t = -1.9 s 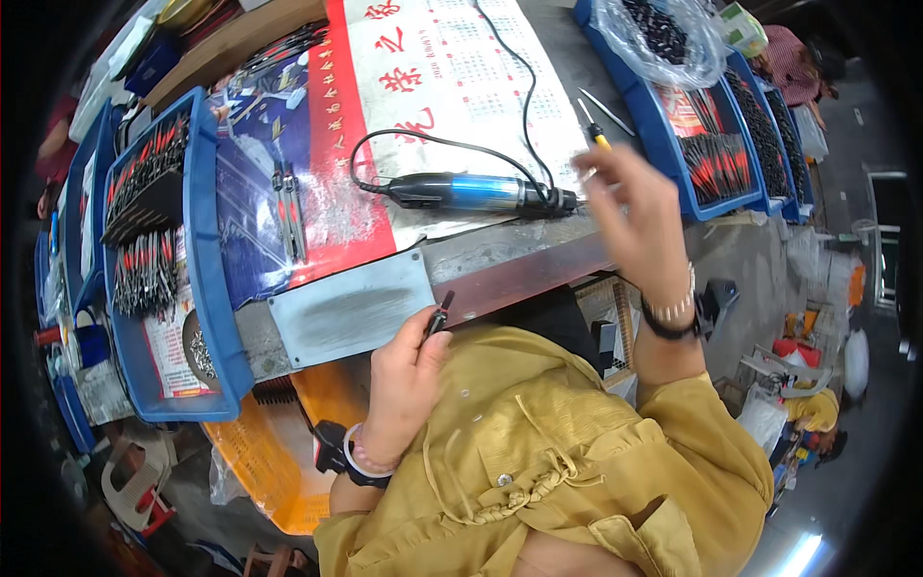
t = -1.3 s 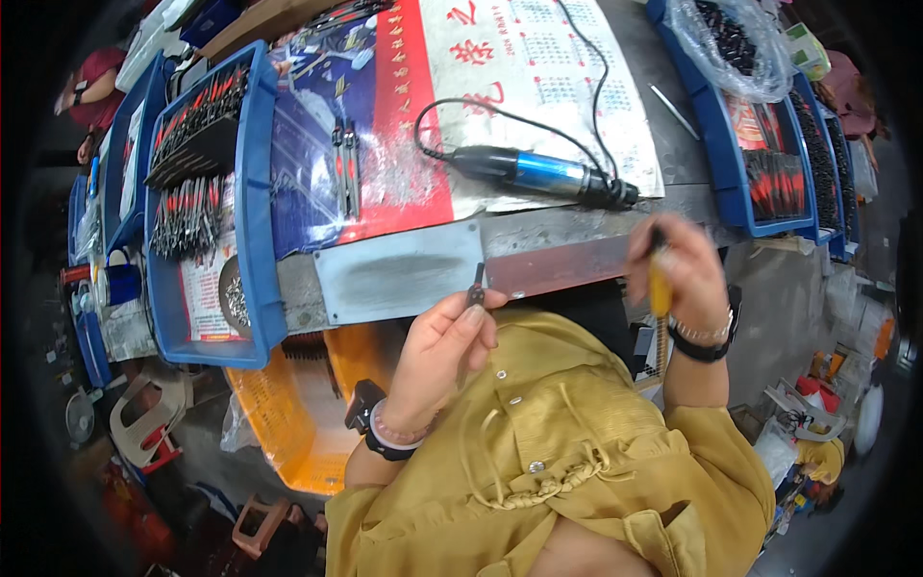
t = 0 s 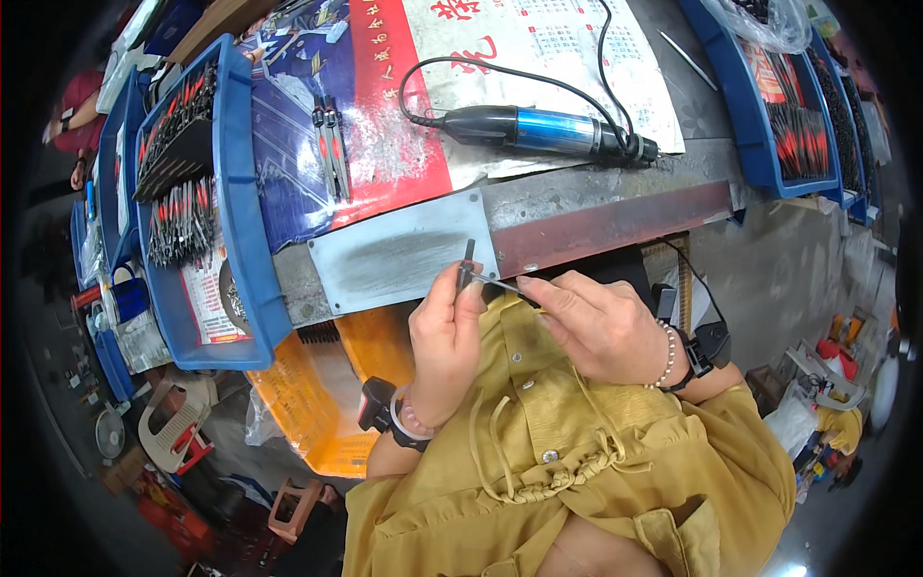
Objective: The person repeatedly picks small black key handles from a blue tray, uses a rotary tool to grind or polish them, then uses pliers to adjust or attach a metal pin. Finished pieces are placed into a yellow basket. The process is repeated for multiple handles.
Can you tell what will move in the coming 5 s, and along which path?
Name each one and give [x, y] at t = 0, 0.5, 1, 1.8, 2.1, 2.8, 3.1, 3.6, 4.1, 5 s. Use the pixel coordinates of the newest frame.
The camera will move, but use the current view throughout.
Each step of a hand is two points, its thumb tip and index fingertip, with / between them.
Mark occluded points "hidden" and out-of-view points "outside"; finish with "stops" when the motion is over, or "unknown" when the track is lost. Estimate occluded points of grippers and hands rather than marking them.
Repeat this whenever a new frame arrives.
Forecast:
yellow-handled screwdriver: [528, 296] [540, 292] [516, 284] [524, 292] [503, 282] [524, 282] [496, 288] [533, 291] [693, 102] [687, 115]
black and red drawing compass: [463, 280] [461, 275] [461, 274] [450, 272] [440, 268] [456, 280] [454, 279] [460, 280] [487, 291] [499, 309]
left hand: [471, 285]/[473, 267] [465, 279]/[460, 259] [463, 276]/[459, 257] [462, 274]/[460, 259] [452, 271]/[466, 267] [461, 284]/[456, 267] [465, 279]/[466, 277] [473, 280]/[468, 262] [487, 299]/[496, 287] [489, 317]/[496, 307]
right hand: [552, 319]/[531, 283] [531, 303]/[514, 277] [521, 306]/[499, 276] [524, 306]/[505, 281] [538, 307]/[515, 280] [527, 287]/[513, 277] [535, 315]/[507, 289] [525, 307]/[513, 289] [693, 135]/[693, 114] [486, 345]/[513, 351]

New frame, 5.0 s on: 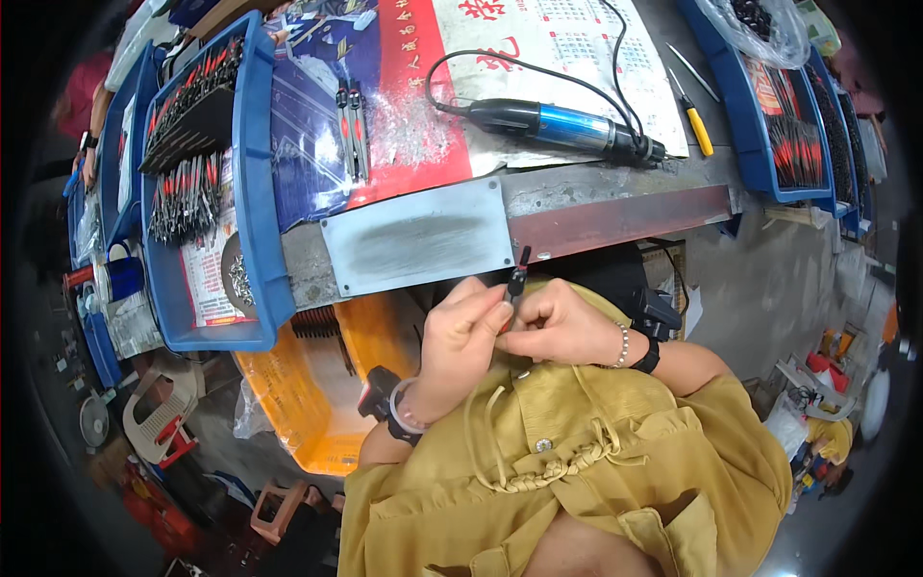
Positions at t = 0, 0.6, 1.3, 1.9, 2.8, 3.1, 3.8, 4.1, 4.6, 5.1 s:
black and red drawing compass: [512, 296] [500, 301] [494, 301] [489, 292] [480, 301] [465, 301] [466, 315] [454, 361] [440, 359] [430, 378]
left hand: [503, 302]/[509, 293] [495, 311]/[498, 303] [485, 314]/[489, 305] [480, 304]/[484, 290] [480, 312]/[496, 291] [446, 300]/[484, 294] [473, 327]/[468, 307] [441, 326]/[486, 352] [427, 331]/[460, 349] [411, 345]/[452, 362]
right hand: [498, 332]/[523, 339] [489, 346]/[521, 355] [483, 349]/[512, 358] [477, 340]/[506, 349] [474, 351]/[497, 361] [476, 337]/[488, 350] [485, 283]/[469, 285] [473, 304]/[459, 321] [445, 301]/[437, 318] [428, 315]/[426, 329]

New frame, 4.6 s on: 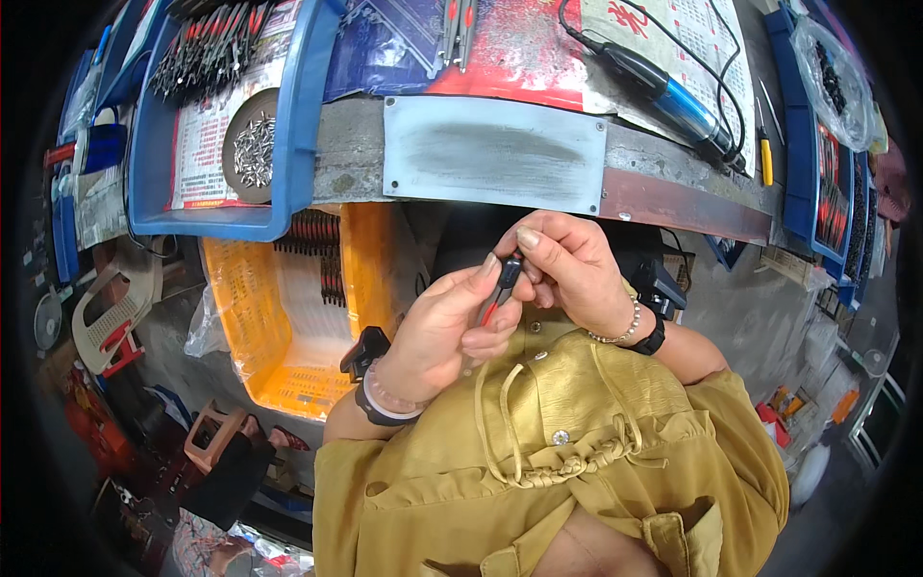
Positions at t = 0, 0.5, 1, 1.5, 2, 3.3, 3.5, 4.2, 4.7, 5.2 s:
yellow-handled screwdriver: [764, 151] [764, 151] [764, 151] [764, 151] [764, 151] [764, 151] [764, 151] [786, 198] [624, 197] [645, 260]
black and red drawing compass: [496, 299] [475, 320] [395, 309] [306, 276] [339, 272] hidden hidden hidden hidden hidden
black and red drawing compass: [451, 20] [451, 20] [451, 20] [451, 20] [451, 20] [451, 20] [451, 20] [473, 92] [569, 286] [549, 235]
left hand: [488, 261]/[523, 292] [463, 274]/[506, 305] [401, 314]/[402, 295] [312, 284]/[304, 280] [333, 274]/[329, 270] [447, 24]/[432, 0] [434, 13]/outside [492, 105]/[498, 90] [584, 241]/[607, 266] [568, 218]/[589, 218]
right hand: [525, 230]/[502, 249] [498, 242]/[483, 259] [430, 231]/[419, 252] [499, 210]/[490, 204] [523, 193]/[514, 188] [709, 178]/[711, 162] [770, 177]/[779, 164] [798, 198]/[786, 173] [608, 224]/[600, 221] [650, 283]/[649, 240]

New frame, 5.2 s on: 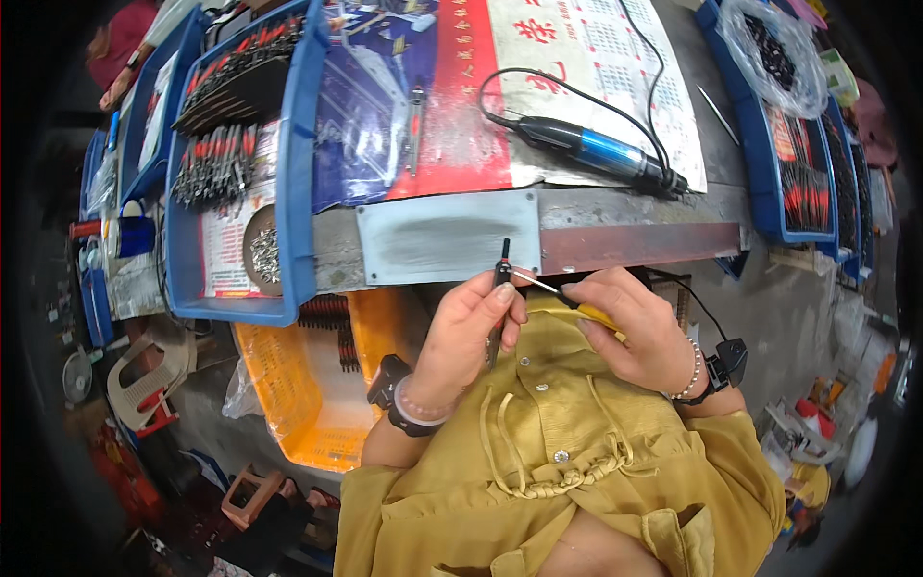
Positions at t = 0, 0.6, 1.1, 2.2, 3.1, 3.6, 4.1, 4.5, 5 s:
yellow-handled screwdriver: [580, 306] [566, 290] [558, 294] [554, 290] [548, 289] [538, 289] [580, 292] [705, 143] [714, 152]
black and red drawing compass: [499, 299] [501, 281] [488, 278] [475, 267] [482, 276] [483, 279] [486, 278] [502, 290] [522, 291]
left hand: [506, 283]/[531, 278] [510, 285]/[525, 275] [491, 281]/[490, 262] [487, 272]/[499, 272] [496, 280]/[494, 279] [495, 279]/[497, 280] [500, 283]/[506, 272] [514, 297]/[520, 281] [520, 296]/[522, 287]
right hand: [589, 325]/[574, 290] [587, 325]/[572, 286] [562, 296]/[551, 279] [571, 314]/[560, 284] [562, 303]/[554, 283] [548, 311]/[534, 277] [570, 301]/[560, 270] [715, 163]/[715, 149] [522, 325]/[537, 334]

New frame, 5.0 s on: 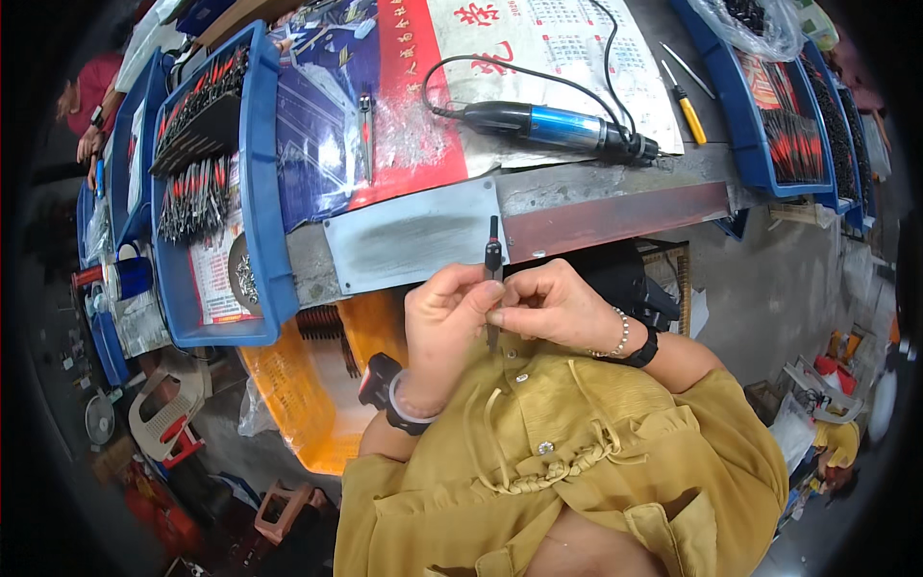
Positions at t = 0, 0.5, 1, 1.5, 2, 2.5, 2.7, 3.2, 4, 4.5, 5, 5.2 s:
black and red drawing compass: [493, 283] [489, 289] [488, 293] [483, 290] [479, 295] [475, 285] [478, 288] [474, 295] [459, 314] [437, 320] [464, 311] [467, 314]
left hand: [490, 288]/[492, 278] [480, 302]/[483, 286] [477, 307]/[484, 287] [473, 304]/[479, 286] [469, 311]/[473, 293] [464, 299]/[468, 281] [466, 306]/[472, 287] [460, 313]/[466, 297] [453, 304]/[489, 290] [423, 316]/[449, 314] [462, 318]/[484, 316] [452, 316]/[483, 322]
right hand: [495, 317]/[512, 324] [479, 328]/[512, 333] [479, 333]/[512, 343] [471, 331]/[500, 341] [469, 340]/[496, 348] [460, 324]/[483, 338] [463, 331]/[486, 342] [457, 341]/[482, 353] [454, 345]/[472, 356] [487, 274]/[478, 273] [463, 277]/[460, 292] [470, 281]/[466, 296]

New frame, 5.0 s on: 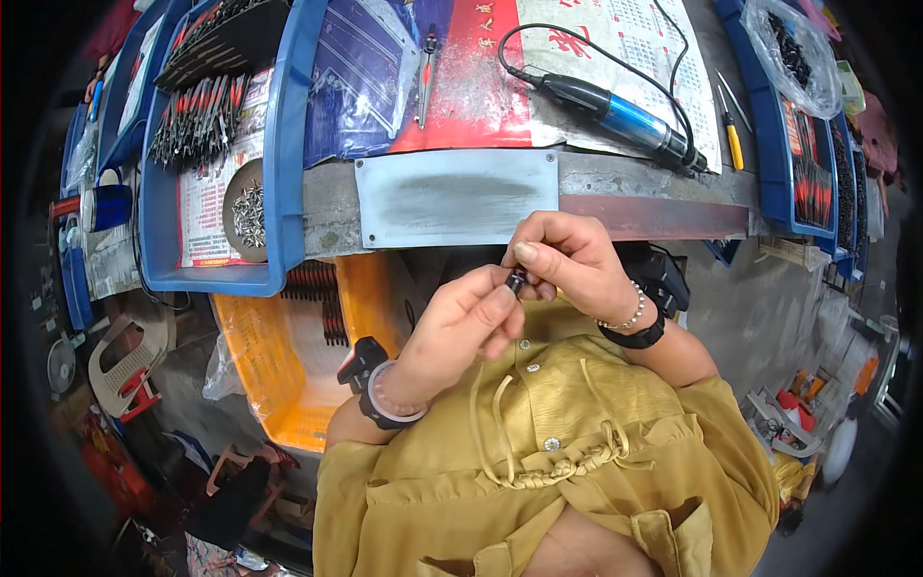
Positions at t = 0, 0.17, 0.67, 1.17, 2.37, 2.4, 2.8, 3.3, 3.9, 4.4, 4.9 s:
black and red drawing compass: [513, 284] [520, 287] [514, 308] [579, 281] [700, 267] [704, 267] [714, 269] [691, 264] [686, 221] [747, 225] [742, 218]
left hand: [510, 292]/[527, 294] [504, 288]/[533, 298] [519, 323]/[521, 290] [577, 293]/[576, 273] [706, 247]/[696, 246] [712, 248]/[701, 247] [715, 248]/[704, 254] [686, 248]/[675, 243] [695, 191]/[687, 192] [753, 199]/[745, 199] [743, 200]/[734, 196]
right hand: [523, 247]/[513, 262] [531, 252]/[520, 268] [550, 262]/[537, 275] [610, 232]/[594, 245] [725, 205]/[707, 212] [729, 207]/[713, 212] [738, 207]/[719, 215] [711, 191]/[689, 202] [716, 138]/[691, 149] [766, 153]/[750, 159] [751, 153]/[736, 157]

